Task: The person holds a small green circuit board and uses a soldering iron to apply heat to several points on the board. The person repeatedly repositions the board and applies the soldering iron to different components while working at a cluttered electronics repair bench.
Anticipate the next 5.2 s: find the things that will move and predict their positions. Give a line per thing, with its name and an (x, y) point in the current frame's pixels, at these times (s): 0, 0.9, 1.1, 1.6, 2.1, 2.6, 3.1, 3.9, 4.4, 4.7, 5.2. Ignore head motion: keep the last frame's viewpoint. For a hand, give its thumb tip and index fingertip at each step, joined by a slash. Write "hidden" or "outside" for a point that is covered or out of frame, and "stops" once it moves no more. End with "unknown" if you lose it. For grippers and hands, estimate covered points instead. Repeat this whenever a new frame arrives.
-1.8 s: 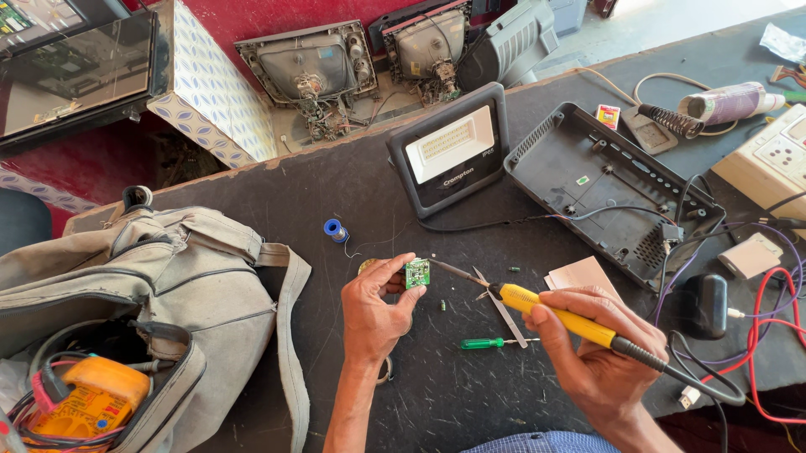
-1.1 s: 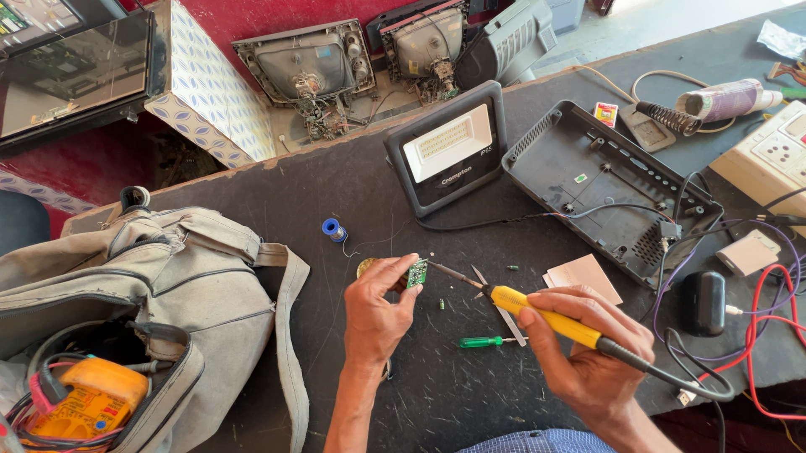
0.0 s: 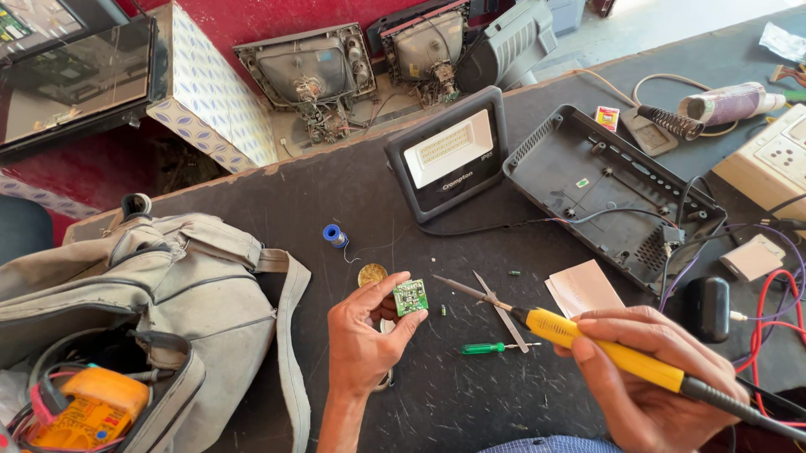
small green circuit board: (411, 297) (418, 295) (419, 293) (421, 293) (421, 297) (420, 301) (430, 301) (438, 290) stops
yellow soldering iron: (579, 341) (573, 347) (573, 346) (571, 344) (612, 320) (607, 339) (616, 356) (607, 342) (605, 339) (598, 340) (590, 342)
left hand: (423, 312)/(410, 273) (427, 309)/(417, 268) (428, 308)/(417, 266) (429, 307)/(421, 270) (418, 293)/(423, 279) (436, 318)/(423, 279) (443, 317)/(421, 283) (438, 302)/(432, 277) (440, 305)/(433, 276) (435, 303)/(427, 274) (446, 306)/(430, 275)
right hand: (586, 329)/(588, 320) (574, 340)/(581, 330) (574, 340)/(581, 330) (575, 335)/(581, 323) (619, 307)/(623, 300) (614, 332)/(617, 327) (624, 345)/(627, 336) (614, 334)/(612, 329) (609, 338)/(612, 328) (597, 348)/(603, 333) (582, 352)/(590, 336)

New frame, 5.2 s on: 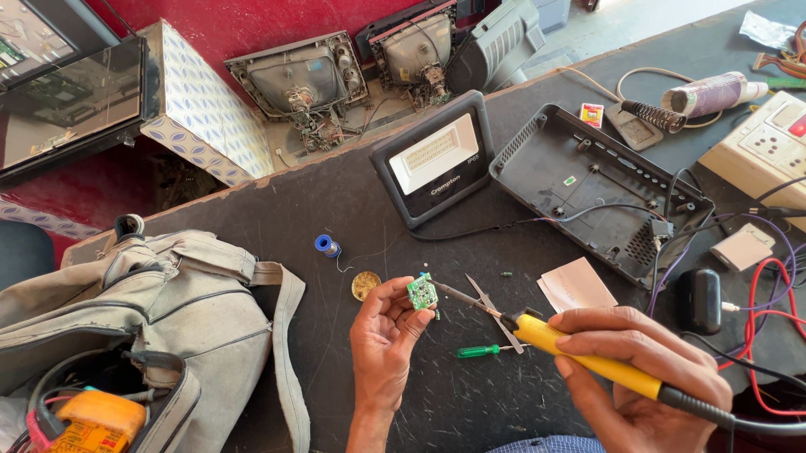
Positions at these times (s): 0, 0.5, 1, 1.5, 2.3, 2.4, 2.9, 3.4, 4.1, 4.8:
small green circuit board: (422, 293) (423, 291) (423, 285) (425, 281) (424, 281) (425, 281) (427, 276) (417, 280) (417, 287) (421, 286)
yellow soldering iron: (567, 345) (562, 342) (556, 337) (535, 323) (535, 319) (535, 320) (563, 298) (573, 324) stops
left hand: (431, 312)/(415, 281) (430, 310)/(415, 280) (432, 304)/(419, 273) (433, 296)/(424, 269) (433, 296)/(424, 269) (434, 295)/(424, 268) (431, 290)/(431, 261) (417, 292)/(415, 266) (418, 307)/(414, 272) (420, 308)/(416, 272)
right hand: (560, 355)/(566, 340) (560, 356)/(560, 342) (550, 347)/(552, 333) (531, 332)/(527, 318) (530, 330)/(526, 317) (530, 330)/(526, 317) (558, 310)/(560, 295) (571, 325)/(574, 312) (571, 333)/(573, 320) (565, 332)/(570, 318)

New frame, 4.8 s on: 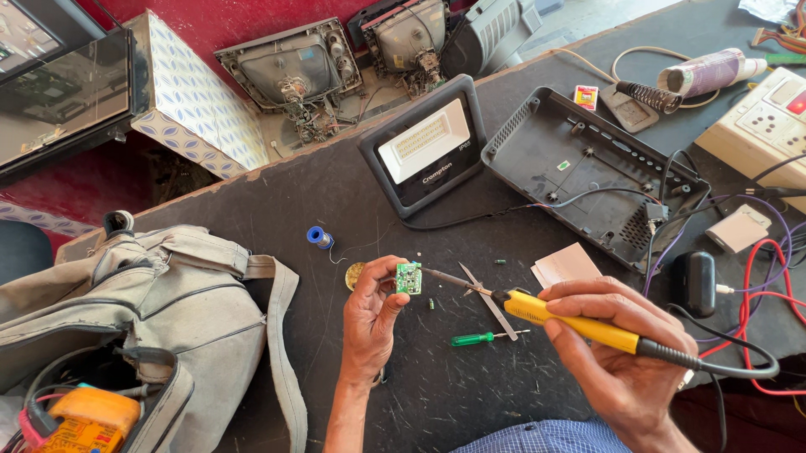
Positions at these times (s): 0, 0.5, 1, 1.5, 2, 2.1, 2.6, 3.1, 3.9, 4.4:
small green circuit board: (408, 278) (407, 278) (404, 272) (396, 292) (394, 291) (395, 289) (397, 288) (396, 285) (391, 283) (390, 281)
yellow soldering iron: (554, 316) (550, 317) (574, 308) (561, 330) (549, 338) (548, 337) (546, 336) (537, 347) (512, 364) (526, 372)
left hand: (407, 300)/(404, 263) (407, 298)/(402, 263) (415, 287)/(405, 260) (389, 307)/(389, 276) (389, 307)/(389, 274) (390, 307)/(390, 274) (396, 306)/(394, 273) (394, 303)/(391, 271) (387, 298)/(384, 269) (385, 299)/(383, 267)
right hand: (550, 320)/(554, 305) (548, 321)/(551, 307) (570, 302)/(575, 289) (560, 330)/(563, 315) (552, 343)/(552, 324) (550, 342)/(550, 322) (546, 337)/(548, 320) (533, 349)/(539, 333) (504, 367)/(511, 362) (515, 366)/(530, 358)

